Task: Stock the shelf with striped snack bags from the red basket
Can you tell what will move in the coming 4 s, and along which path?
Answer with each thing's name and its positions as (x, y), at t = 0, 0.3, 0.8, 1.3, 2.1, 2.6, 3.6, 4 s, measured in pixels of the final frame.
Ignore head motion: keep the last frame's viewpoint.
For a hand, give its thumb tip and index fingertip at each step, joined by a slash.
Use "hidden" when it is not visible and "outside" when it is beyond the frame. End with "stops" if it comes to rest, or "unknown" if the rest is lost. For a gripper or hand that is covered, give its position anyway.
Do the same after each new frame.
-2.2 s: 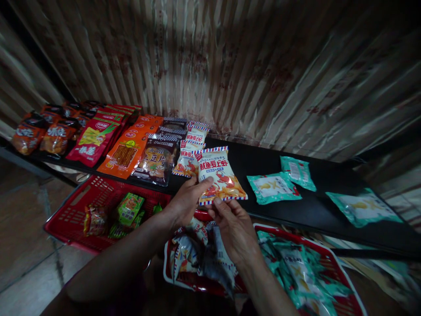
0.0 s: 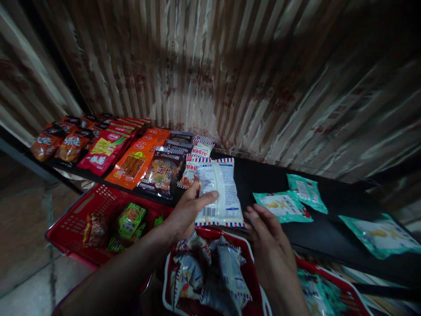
white shrimp snack bag with striped edges: (218, 192) (221, 194) (217, 197) (213, 202) (217, 192) (237, 222) (235, 200) (232, 198)
left hand: (220, 193)/(215, 183) (226, 198)/(218, 186) (203, 177)/(209, 180) (201, 173)/(207, 184) (221, 197)/(216, 187) (236, 229)/(236, 211) (228, 211)/(230, 198) (226, 206)/(227, 193)
right hand: (250, 215)/(252, 209) (227, 221)/(229, 224) (217, 226)/(221, 231) (215, 231)/(215, 241) (230, 229)/(231, 216) (265, 210)/(259, 210) (249, 213)/(244, 200) (246, 215)/(243, 200)

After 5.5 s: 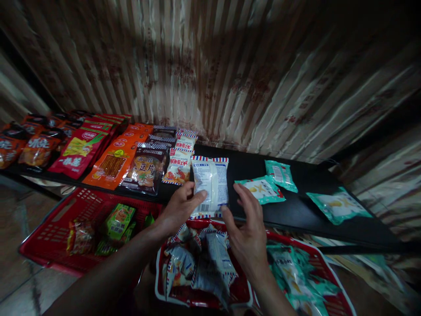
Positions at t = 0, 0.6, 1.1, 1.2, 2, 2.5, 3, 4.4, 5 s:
white shrimp snack bag with striped edges: (210, 186) (210, 185) (226, 183) (224, 183) (217, 189) (200, 188) (177, 171) stops
left hand: (209, 192)/(207, 188) (210, 192)/(207, 187) (209, 196)/(218, 187) (210, 198)/(218, 187) (209, 200)/(208, 197) (186, 201)/(188, 196) (164, 188)/(165, 173) (173, 200)/(178, 180) (174, 200)/(178, 180)
right hand: (224, 207)/(233, 187) (221, 210)/(220, 190) (226, 208)/(226, 189) (226, 206)/(226, 188) (224, 196)/(222, 192) (201, 195)/(201, 189) (178, 181)/(183, 176) (200, 164)/(202, 162) (191, 153)/(193, 152)

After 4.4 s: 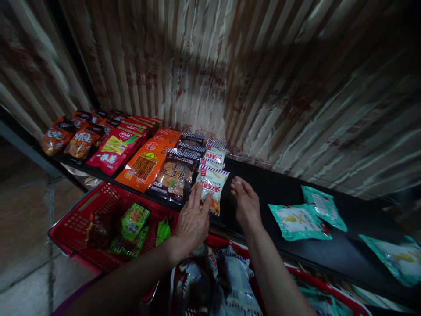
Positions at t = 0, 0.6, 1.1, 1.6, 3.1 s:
right hand: (235, 181)/(235, 178) (222, 166)/(224, 166) (225, 166)/(227, 164) (225, 165)/(228, 165) (223, 180)/(220, 178)

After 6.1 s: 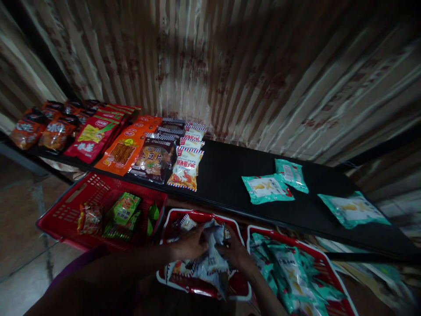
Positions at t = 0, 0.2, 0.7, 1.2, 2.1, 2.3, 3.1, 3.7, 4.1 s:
white shrimp snack bag with striped edges: (214, 247) (218, 244) (226, 211) (232, 224) (242, 217) (243, 221) (234, 197) (242, 197) (234, 193)
left hand: (209, 248)/(208, 229) (228, 261)/(218, 228) (232, 206)/(222, 183) (233, 228)/(234, 199) (239, 215)/(231, 217) (236, 219)/(229, 221) (225, 196)/(223, 198) (230, 199)/(228, 197) (230, 198)/(226, 192)
right hand: (219, 245)/(221, 228) (224, 255)/(224, 227) (248, 227)/(249, 196) (247, 198)/(241, 192) (256, 191)/(254, 196) (252, 193)/(249, 191) (267, 185)/(265, 177) (263, 185)/(260, 193) (264, 181)/(254, 180)

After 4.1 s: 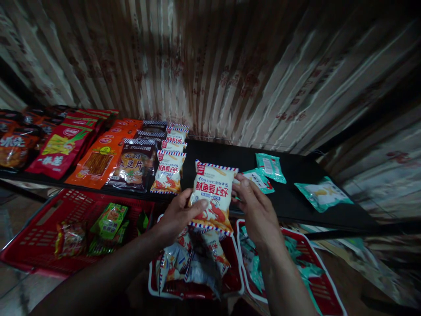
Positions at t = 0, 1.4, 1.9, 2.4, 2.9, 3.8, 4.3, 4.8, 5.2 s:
white shrimp snack bag with striped edges: (212, 197) (201, 179) (199, 179) (201, 179) (209, 180) (193, 183) (207, 214) (215, 215) (218, 211)
left hand: (210, 201)/(207, 194) (195, 181)/(196, 174) (187, 175)/(193, 174) (189, 177)/(193, 176) (196, 180)/(194, 172) (197, 182)/(197, 176) (213, 211)/(214, 199) (217, 216)/(217, 207) (215, 209)/(216, 205)
right hand: (242, 180)/(234, 179) (205, 197)/(212, 200) (204, 199)/(210, 197) (220, 195)/(221, 195) (226, 198)/(233, 200) (192, 228)/(184, 223) (223, 192)/(222, 184) (229, 187)/(232, 189) (231, 184)/(234, 186)

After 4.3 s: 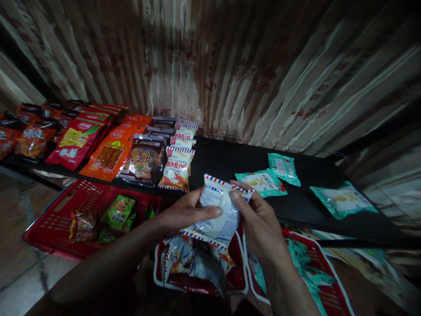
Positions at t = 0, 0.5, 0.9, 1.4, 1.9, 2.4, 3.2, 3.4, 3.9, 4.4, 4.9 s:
white shrimp snack bag with striped edges: (216, 213) (225, 215) (227, 211) (213, 190) (211, 185) (213, 172) (222, 169) (221, 170) (224, 170) (228, 174) (227, 176)
left hand: (224, 210)/(224, 198) (227, 216)/(227, 207) (225, 208)/(225, 204) (207, 183)/(212, 183) (205, 182)/(211, 177) (200, 181)/(205, 169) (214, 188)/(213, 180) (213, 186)/(215, 182) (211, 188)/(207, 173) (211, 192)/(209, 179) (219, 195)/(215, 179)
right hand: (235, 192)/(233, 184) (241, 187)/(243, 189) (243, 184)/(245, 186) (230, 193)/(233, 179) (230, 191)/(237, 178) (208, 203)/(222, 177) (235, 186)/(234, 180) (227, 190)/(232, 180) (229, 189)/(234, 181) (243, 183)/(236, 180) (235, 185)/(234, 183)

